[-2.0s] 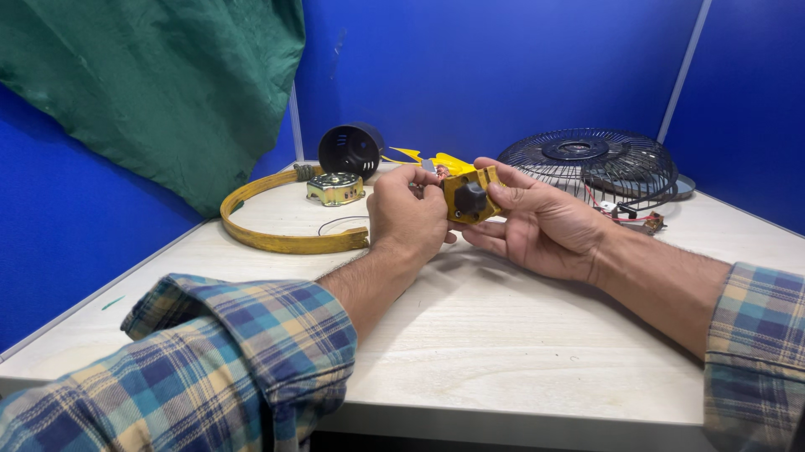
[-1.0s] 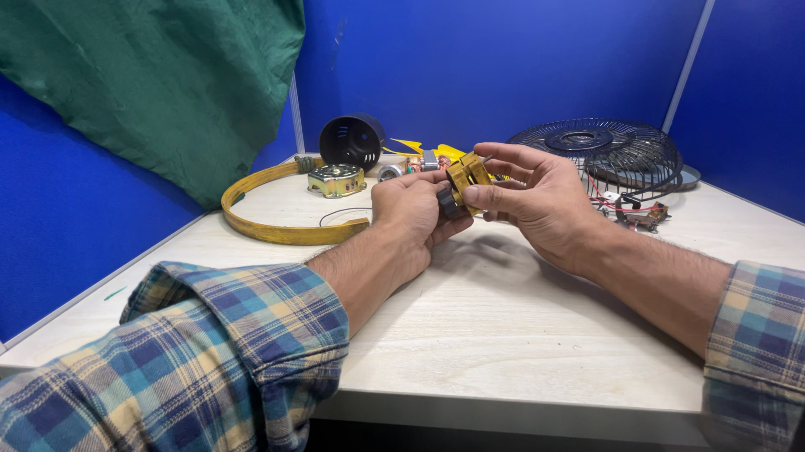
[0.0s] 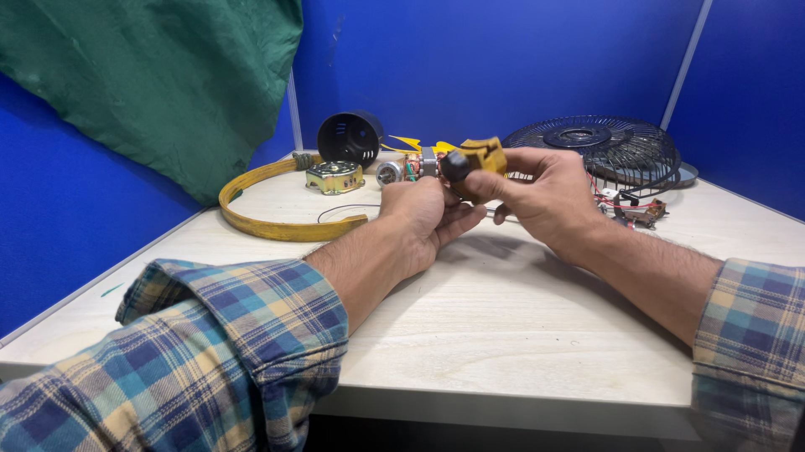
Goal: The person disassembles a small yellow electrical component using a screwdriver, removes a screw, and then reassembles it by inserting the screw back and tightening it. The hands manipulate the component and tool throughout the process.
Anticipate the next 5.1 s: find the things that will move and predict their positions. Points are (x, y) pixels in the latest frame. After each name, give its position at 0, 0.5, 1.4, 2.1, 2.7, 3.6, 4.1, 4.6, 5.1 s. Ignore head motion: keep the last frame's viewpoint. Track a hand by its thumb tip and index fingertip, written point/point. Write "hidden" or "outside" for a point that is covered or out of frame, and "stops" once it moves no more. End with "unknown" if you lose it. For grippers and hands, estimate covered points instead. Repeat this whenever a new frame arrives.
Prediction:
yellow plastic clamp block with black knob: (478, 162) (476, 160) (486, 172) (486, 166) (489, 135) (479, 130) (481, 131) (477, 132) (473, 139)
left hand: (455, 191)/(470, 186) (435, 169)/(446, 176) (474, 176)/(475, 173) (473, 178)/(474, 181) (472, 163)/(464, 157) (451, 155)/(450, 141) (445, 153)/(446, 138) (441, 155)/(437, 140) (445, 148)/(445, 152)
right hand: (477, 185)/(479, 171) (500, 153)/(487, 172) (480, 181)/(485, 180) (483, 184)/(491, 174) (485, 159)/(500, 121) (486, 166)/(497, 141) (485, 166)/(499, 145) (483, 162)/(497, 140) (484, 172)/(497, 149)

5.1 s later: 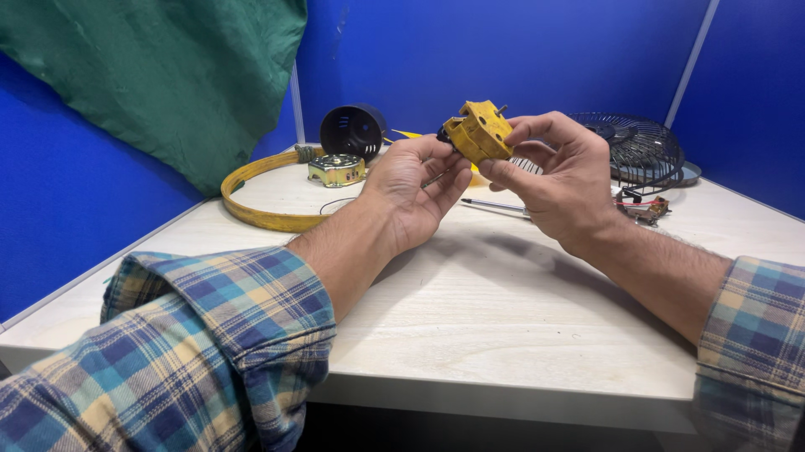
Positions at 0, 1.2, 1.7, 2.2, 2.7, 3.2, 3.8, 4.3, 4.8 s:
yellow plastic clamp block with black knob: (478, 133) (492, 133) (485, 154) stops
small metal screw: hidden (430, 163) (461, 138) (464, 139) (485, 156) (479, 156) (480, 155) (480, 154) hidden
left hand: (449, 142)/(449, 146) (420, 158)/(437, 157) (448, 137)/(459, 133) (454, 142)/(463, 138) (476, 156)/(478, 157) (465, 156)/(465, 156) (474, 151)/(479, 147) (479, 150)/(475, 142) (475, 148)/(457, 169)
right hand: (489, 167)/(502, 143) (528, 119)/(503, 140) (502, 159)/(507, 153) (504, 154)/(505, 156) (506, 147)/(494, 159) (504, 149)/(492, 160) (501, 146)/(492, 166) stops

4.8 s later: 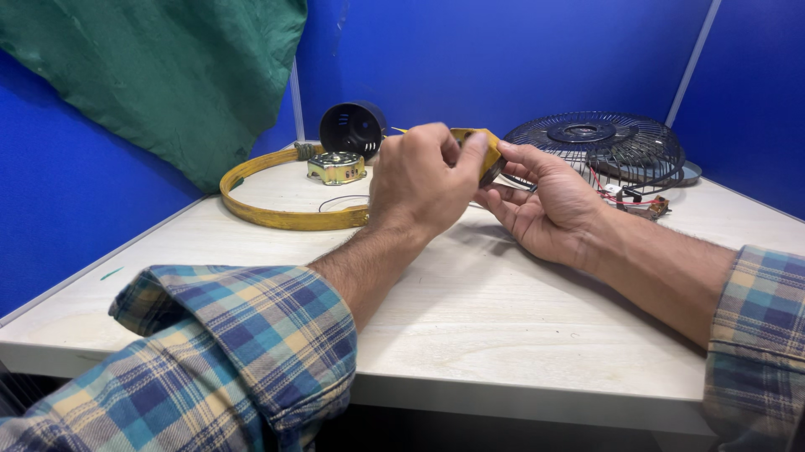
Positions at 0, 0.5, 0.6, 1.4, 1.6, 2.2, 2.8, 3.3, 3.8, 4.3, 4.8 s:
yellow plastic clamp block with black knob: (485, 152) (483, 152) (483, 153) (479, 160) (478, 152) (445, 161) (403, 156) (401, 151) (404, 149) (426, 153) (429, 135)
screwdriver with red and black handle: (496, 205) (496, 205) (496, 205) (496, 205) (496, 205) (496, 205) (510, 174) (513, 182) (527, 187) (506, 176) (504, 169)
small metal screw: hidden hidden hidden hidden hidden (466, 154) (444, 152) (428, 151) (428, 150) hidden hidden
left hand: (475, 144)/(456, 165) (475, 145)/(470, 167) (477, 147)/(467, 156) (462, 155)/(462, 183) (480, 165)/(474, 173) (457, 156)/(450, 141) (413, 145)/(404, 138) (411, 145)/(395, 134) (422, 146)/(402, 129) (441, 146)/(418, 130) (447, 131)/(421, 112)
right hand: (500, 143)/(488, 163) (497, 145)/(482, 161) (499, 148)/(484, 158) (497, 155)/(491, 170) (497, 152)/(487, 166) (505, 143)/(497, 154) (517, 191)/(499, 171) (510, 199)/(497, 182) (488, 209)/(500, 177) (485, 180)/(498, 186) (483, 173)/(492, 162)

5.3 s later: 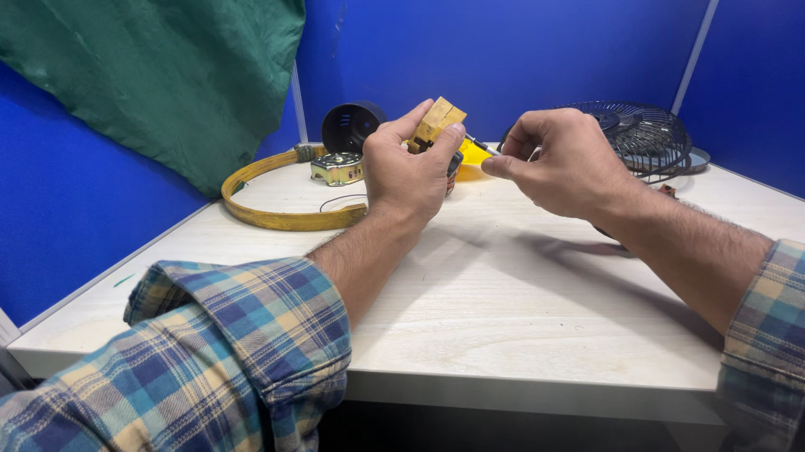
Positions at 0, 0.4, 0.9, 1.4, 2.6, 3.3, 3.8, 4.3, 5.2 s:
screwdriver with red and black handle: (494, 154) (497, 151) (518, 159) (520, 165) (495, 150) (501, 142) (497, 141) (510, 155) (497, 146)
right hand: (493, 164)/(512, 168) (492, 164)/(509, 166) (494, 152)/(501, 167) (481, 177)/(497, 153) (496, 159)/(504, 161) (495, 164)/(502, 160) (497, 163)/(503, 178) (488, 167)/(499, 158) (496, 162)/(506, 165)

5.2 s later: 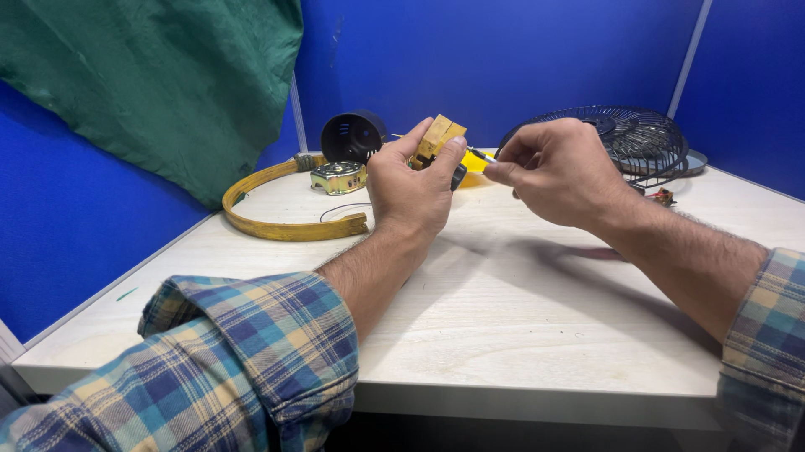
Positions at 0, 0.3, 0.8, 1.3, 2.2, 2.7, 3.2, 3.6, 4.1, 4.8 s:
screwdriver with red and black handle: (489, 159) (496, 164) (490, 157) (487, 157) (510, 175) (505, 170) (492, 161) (490, 160) (483, 157) (497, 162)

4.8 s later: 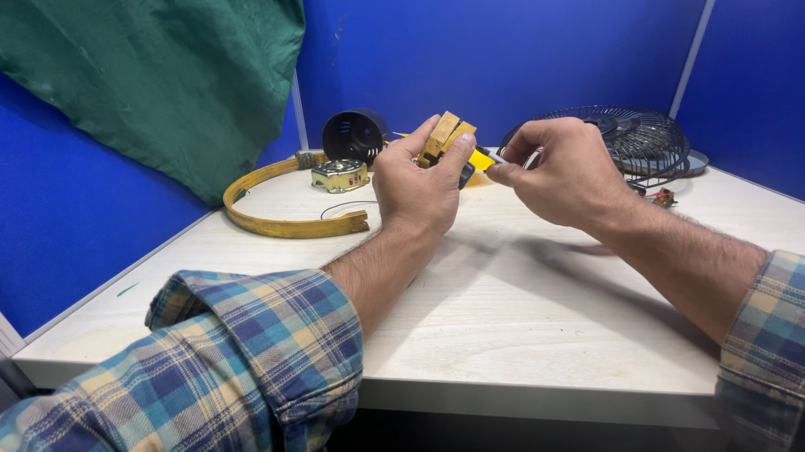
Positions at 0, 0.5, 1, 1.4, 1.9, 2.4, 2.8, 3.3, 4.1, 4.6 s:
screwdriver with red and black handle: (499, 159) (488, 152) (503, 157) (493, 152) (499, 152) (508, 157) (516, 159) (502, 148) (490, 138) (491, 139)
left hand: (467, 136)/(437, 121) (471, 137)/(438, 117) (475, 148)/(440, 117) (473, 143)/(442, 118) (456, 131)/(447, 113) (476, 149)/(445, 110) (473, 147)/(443, 109) (477, 144)/(444, 107) stops
right hand: (494, 170)/(508, 167) (495, 161)/(506, 170) (495, 167)/(514, 172) (494, 161)/(504, 165) (494, 163)/(496, 164) (497, 167)/(510, 166) (493, 169)/(506, 158) (499, 157)/(514, 156) (496, 146)/(495, 155) (496, 144)/(498, 163)

